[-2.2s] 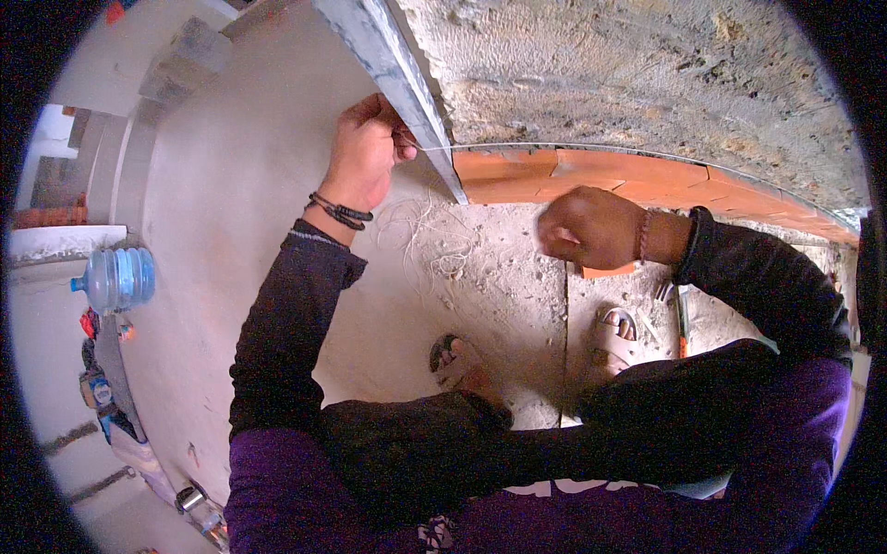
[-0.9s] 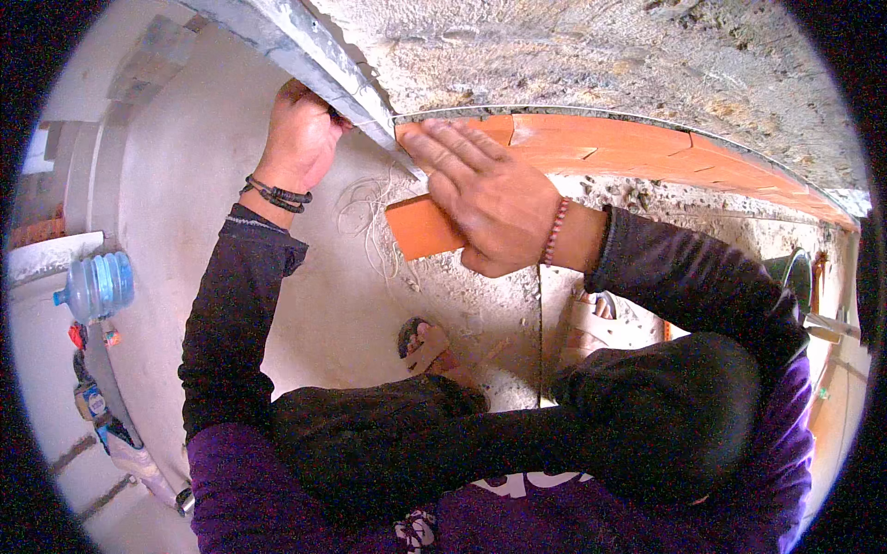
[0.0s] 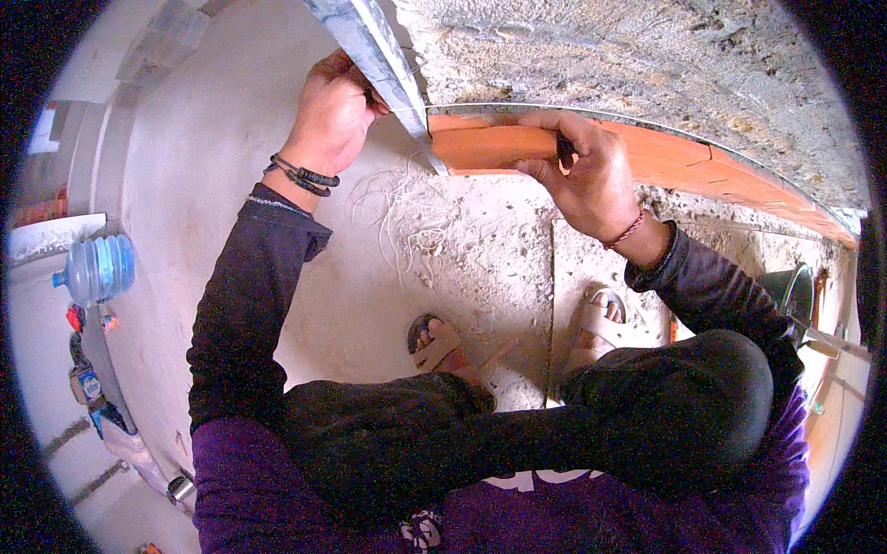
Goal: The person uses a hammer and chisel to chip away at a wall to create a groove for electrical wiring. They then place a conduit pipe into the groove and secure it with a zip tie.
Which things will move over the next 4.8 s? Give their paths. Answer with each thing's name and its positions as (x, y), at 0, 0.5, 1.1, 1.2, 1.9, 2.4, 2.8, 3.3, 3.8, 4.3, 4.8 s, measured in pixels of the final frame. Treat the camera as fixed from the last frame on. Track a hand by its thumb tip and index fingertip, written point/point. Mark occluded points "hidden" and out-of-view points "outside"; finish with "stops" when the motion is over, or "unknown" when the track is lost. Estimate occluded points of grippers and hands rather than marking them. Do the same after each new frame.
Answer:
orange terracotta tile: (493, 145) (496, 113) (488, 107) (488, 108) (486, 104) (484, 105) (484, 105) (480, 97) stops
white guide string: (541, 107) (546, 91) (537, 97) (537, 96) (538, 98) (533, 100) (532, 101) (543, 102) (413, 103) (418, 104) (411, 106)
left hand: (376, 58)/(388, 48) (378, 61)/(392, 49) (373, 58)/(389, 57) (371, 67)/(382, 65) (366, 63)/(374, 55) (363, 72)/(367, 56) (365, 63)/(371, 52) (383, 46)/(395, 43) (393, 56)/(404, 46) (397, 47)/(403, 20) (407, 43)/(412, 37)
right hand: (527, 164)/(529, 127) (521, 131)/(540, 100) (532, 120)/(546, 111) (531, 120)/(546, 110) (541, 120)/(550, 105) (546, 121)/(552, 110) (548, 126)/(556, 112) (559, 154)/(562, 164) (419, 75)/(422, 111) (427, 97)/(435, 133) (414, 103)/(423, 137)

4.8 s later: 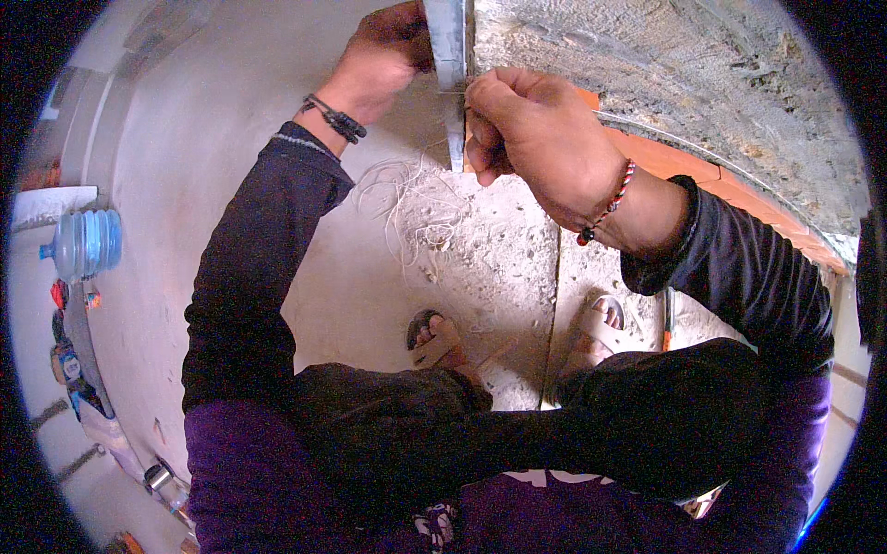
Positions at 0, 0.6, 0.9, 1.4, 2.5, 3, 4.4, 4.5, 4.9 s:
orange terracotta tile: (586, 98) (586, 98) (586, 98) (586, 98) (586, 98) (586, 98) (586, 98) (586, 98) (527, 105)
white guide string: (457, 93) (487, 89) (481, 90) (548, 102) (547, 115) (553, 118) (535, 103) (540, 102) (581, 129)
left hand: (458, 31)/(462, 26) (431, 47)/(457, 51) (438, 52)/(465, 53) (434, 43)/(471, 42) (378, 85)/(397, 86) (416, 52)/(420, 34) (429, 70)/(423, 93) (437, 68)/(428, 87) (392, 74)/(388, 44)
right hand: (467, 90)/(471, 125) (491, 98)/(492, 123) (486, 104)/(489, 133) (466, 122)/(475, 157) (403, 102)/(395, 132) (481, 204)/(483, 211) (593, 160)/(583, 167) (596, 155)/(588, 153) (575, 136)/(574, 125)

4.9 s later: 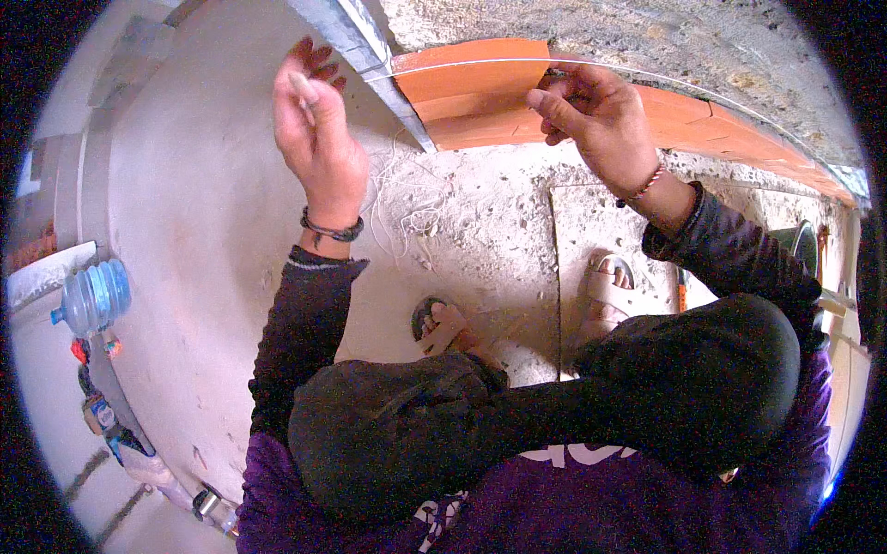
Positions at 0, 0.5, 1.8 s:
orange terracotta tile: (471, 71) (509, 152) (790, 251)
left hand: (314, 77)/(311, 47) (392, 161)/(388, 137) (474, 293)/(459, 267)
right hand: (535, 93)/(535, 82) (556, 145)/(570, 161) (785, 355)/(773, 342)

